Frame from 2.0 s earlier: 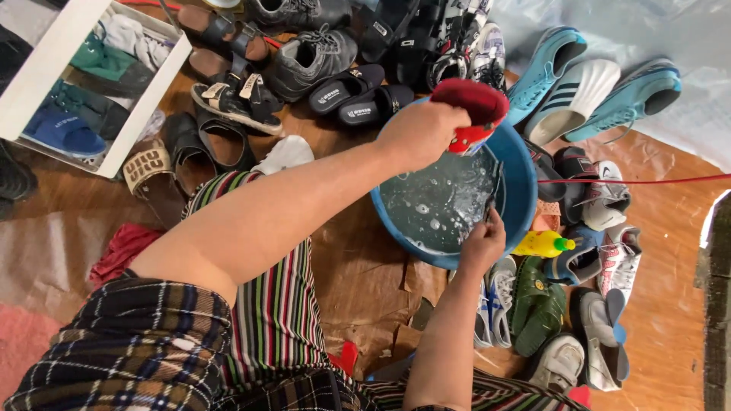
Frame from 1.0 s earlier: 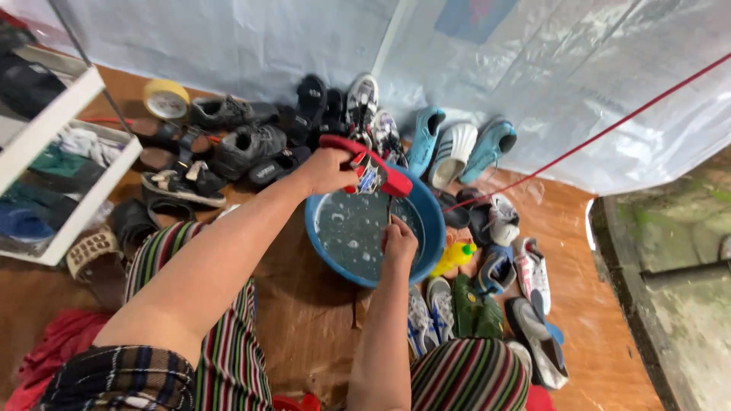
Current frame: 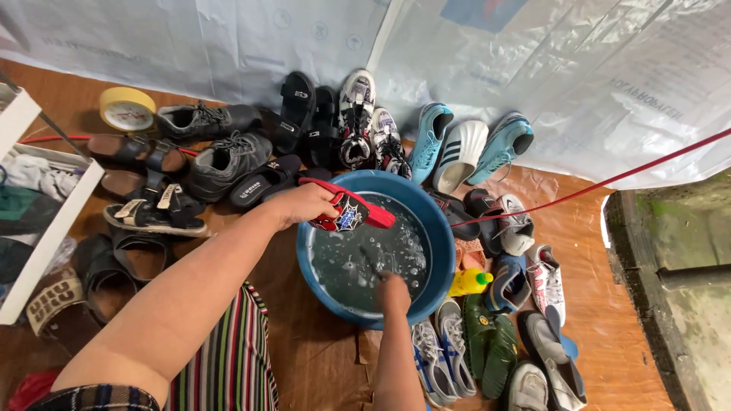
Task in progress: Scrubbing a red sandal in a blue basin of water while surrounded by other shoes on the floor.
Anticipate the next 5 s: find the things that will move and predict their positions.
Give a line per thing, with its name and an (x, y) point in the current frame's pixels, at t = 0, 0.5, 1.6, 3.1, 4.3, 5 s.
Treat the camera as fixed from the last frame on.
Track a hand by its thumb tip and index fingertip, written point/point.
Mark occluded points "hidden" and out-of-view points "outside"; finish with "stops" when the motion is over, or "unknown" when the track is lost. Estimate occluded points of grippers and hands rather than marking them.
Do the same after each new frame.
dark toothbrush: (372, 265) (374, 225) (393, 248) (372, 229) (372, 226) (362, 227)
left hand: (341, 218)/(339, 218) (358, 213)/(356, 213) (353, 206)/(353, 202) (348, 211)/(353, 197) (349, 207)/(353, 190) (354, 171)/(348, 179)
right hand: (379, 283)/(377, 276) (377, 263)/(379, 235) (397, 276)/(395, 258) (379, 265)/(378, 235) (377, 265)/(378, 236) (371, 261)/(370, 235)

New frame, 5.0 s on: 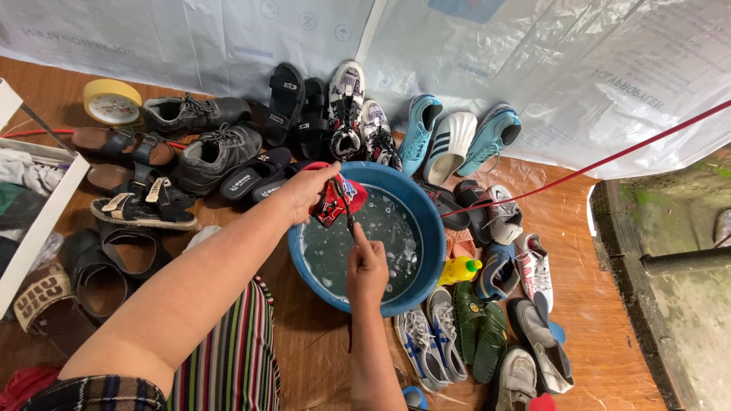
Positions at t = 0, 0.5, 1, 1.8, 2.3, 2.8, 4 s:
dark toothbrush: (349, 217) (361, 216) (358, 260) (343, 220) (350, 227) (355, 226) (365, 219)
left hand: (340, 162)/(335, 170) (335, 140)/(327, 175) (330, 141)/(323, 172) (323, 138)/(319, 169) (329, 139)/(318, 166) (321, 129)/(317, 163) (335, 137)/(328, 170)
right hand: (359, 251)/(357, 224) (365, 251)/(366, 226) (364, 279)/(361, 271) (353, 249)/(353, 226) (346, 255)/(353, 235) (351, 254)/(356, 242) (362, 248)/(365, 236)

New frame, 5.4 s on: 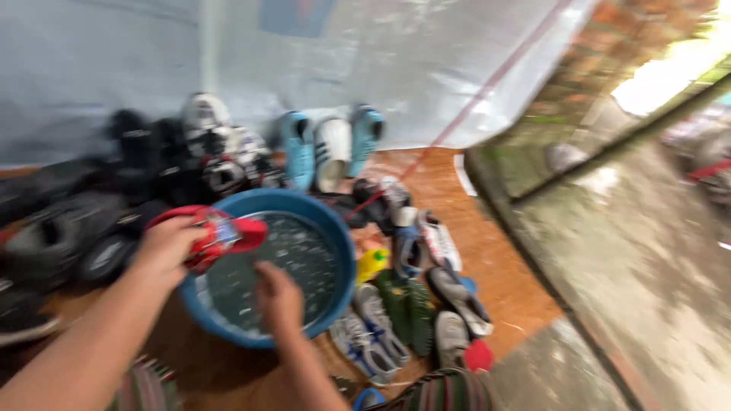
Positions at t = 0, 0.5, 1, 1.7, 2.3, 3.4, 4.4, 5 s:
dark toothbrush: hidden (265, 247) (279, 248) (276, 247) (243, 250) (284, 269) (282, 257) (249, 255)
left hand: (202, 236)/(205, 220) (212, 237)/(209, 231) (204, 235)/(202, 228) stops
right hand: (263, 288)/(261, 265) (271, 280)/(270, 262) (281, 278)/(282, 262) (282, 272)/(284, 258) (256, 282)/(253, 263) (294, 288)/(293, 277) (285, 279)/(285, 264) (259, 283)/(257, 264)

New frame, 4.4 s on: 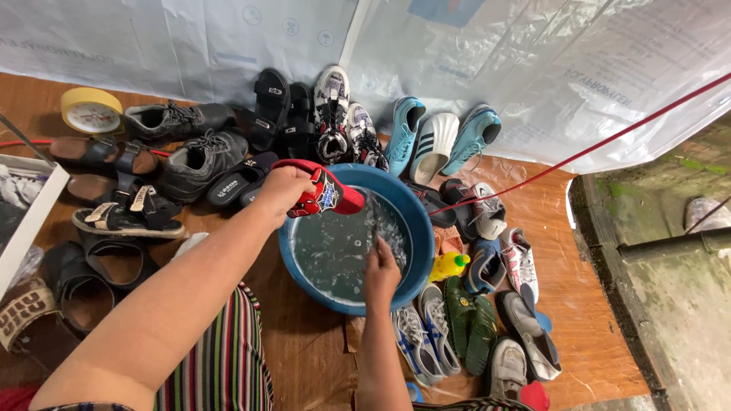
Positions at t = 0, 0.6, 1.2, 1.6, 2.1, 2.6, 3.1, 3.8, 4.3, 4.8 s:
red sandal: (321, 191) (323, 192) (323, 191) (317, 189) (323, 188) (329, 191) (325, 220) (325, 232) (319, 236) (319, 234)
dark toothbrush: (376, 232) (352, 221) (358, 216) (362, 212) (349, 199) (364, 190) (342, 198) (384, 204) (410, 207) (389, 206)
left hand: (315, 190)/(313, 183) (319, 188)/(314, 181) (318, 186)/(314, 180) (318, 185)/(312, 178) (321, 176)/(318, 176) (325, 197)/(333, 175) (320, 219)/(316, 207) (322, 215)/(332, 214) (322, 217)/(330, 215) (319, 239)/(303, 236)
right hand: (373, 253)/(377, 239) (353, 249)/(356, 231) (374, 269)/(369, 261) (368, 242)/(371, 223) (333, 233)/(345, 219) (345, 201)/(348, 204) (326, 220)/(346, 197) (383, 199)/(383, 195) (398, 211)/(400, 230) (378, 203)/(380, 216)

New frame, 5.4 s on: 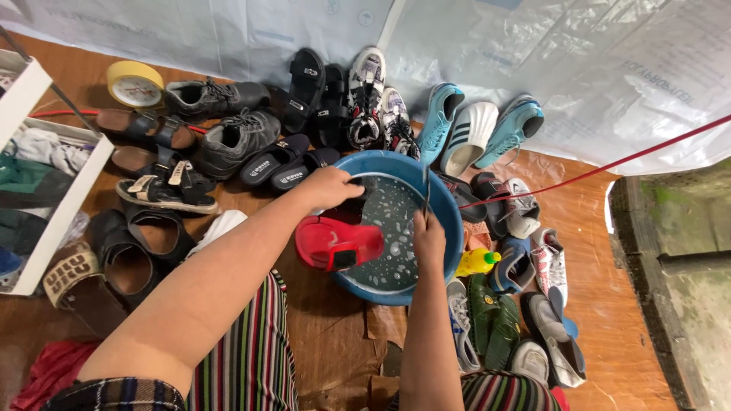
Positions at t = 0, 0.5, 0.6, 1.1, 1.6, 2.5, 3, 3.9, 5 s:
red sandal: (339, 240) (352, 213) (351, 208) (367, 194) (369, 196) (369, 194) (358, 186) (353, 210) (355, 235)
dark toothbrush: (427, 196) (402, 233) (412, 213) (356, 204) (365, 208) (349, 211) (369, 203) (422, 228) (385, 220)
left hand: (364, 192)/(352, 191) (346, 158)/(332, 157) (346, 155)/(330, 156) (357, 160)/(348, 156) (366, 166)/(355, 164) (358, 159)/(344, 159) (348, 155)/(338, 159) (357, 162)/(349, 165) (369, 178)/(359, 184)
right hand: (418, 214)/(418, 215) (399, 252)/(399, 242) (400, 242)/(408, 226) (343, 240)/(356, 216) (359, 232)/(368, 217) (333, 242)/(353, 218) (350, 238)/(370, 209) (425, 245)/(425, 232) (413, 225)/(405, 216)

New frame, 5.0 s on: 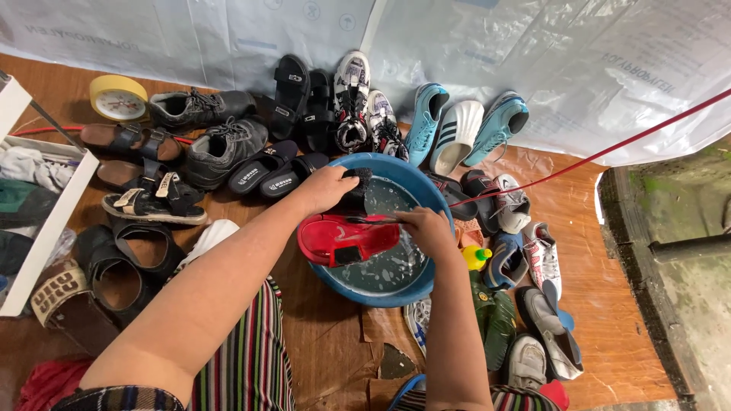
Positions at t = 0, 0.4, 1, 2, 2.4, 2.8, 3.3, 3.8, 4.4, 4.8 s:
dark toothbrush: (377, 220) (412, 249) (386, 223) (386, 222) (379, 219) (389, 219) (401, 219) (402, 229) (401, 235) (367, 228)
left hand: (358, 179)/(349, 186) (347, 170)/(338, 176) (354, 175)/(344, 176) (348, 171)/(339, 178) (353, 177)/(344, 182) (351, 174)/(341, 180) (351, 174)/(341, 178) (352, 178)/(344, 182) (355, 178)/(346, 182) (359, 183)/(351, 187)
right hand: (405, 224)/(397, 216) (434, 257)/(426, 257) (403, 236)/(400, 225) (407, 239)/(402, 226) (392, 229)/(386, 216) (409, 271)/(411, 275) (410, 232)/(406, 220) (415, 250)/(412, 240) (419, 254)/(417, 246) (387, 238)/(381, 228)

